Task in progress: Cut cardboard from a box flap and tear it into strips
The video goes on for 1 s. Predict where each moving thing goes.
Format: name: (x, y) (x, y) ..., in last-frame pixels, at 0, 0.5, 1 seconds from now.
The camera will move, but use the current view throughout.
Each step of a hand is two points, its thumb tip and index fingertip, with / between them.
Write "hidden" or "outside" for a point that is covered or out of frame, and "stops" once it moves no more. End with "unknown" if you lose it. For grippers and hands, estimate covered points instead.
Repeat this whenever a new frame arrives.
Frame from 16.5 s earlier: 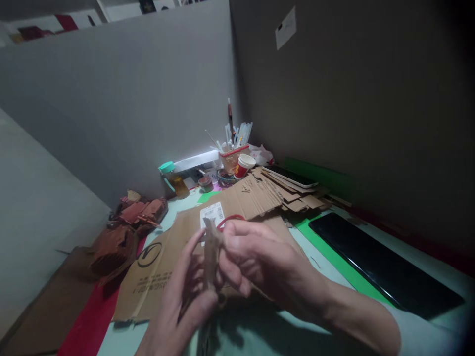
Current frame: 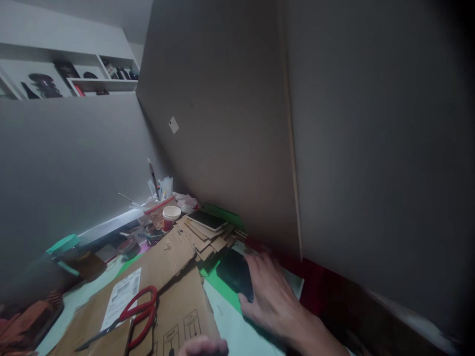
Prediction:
black smartphone with apple wallpaper: (241, 278) (209, 297) (189, 338)
right hand: (246, 295)/(244, 261) (223, 323)/(217, 273) outside/(206, 284)

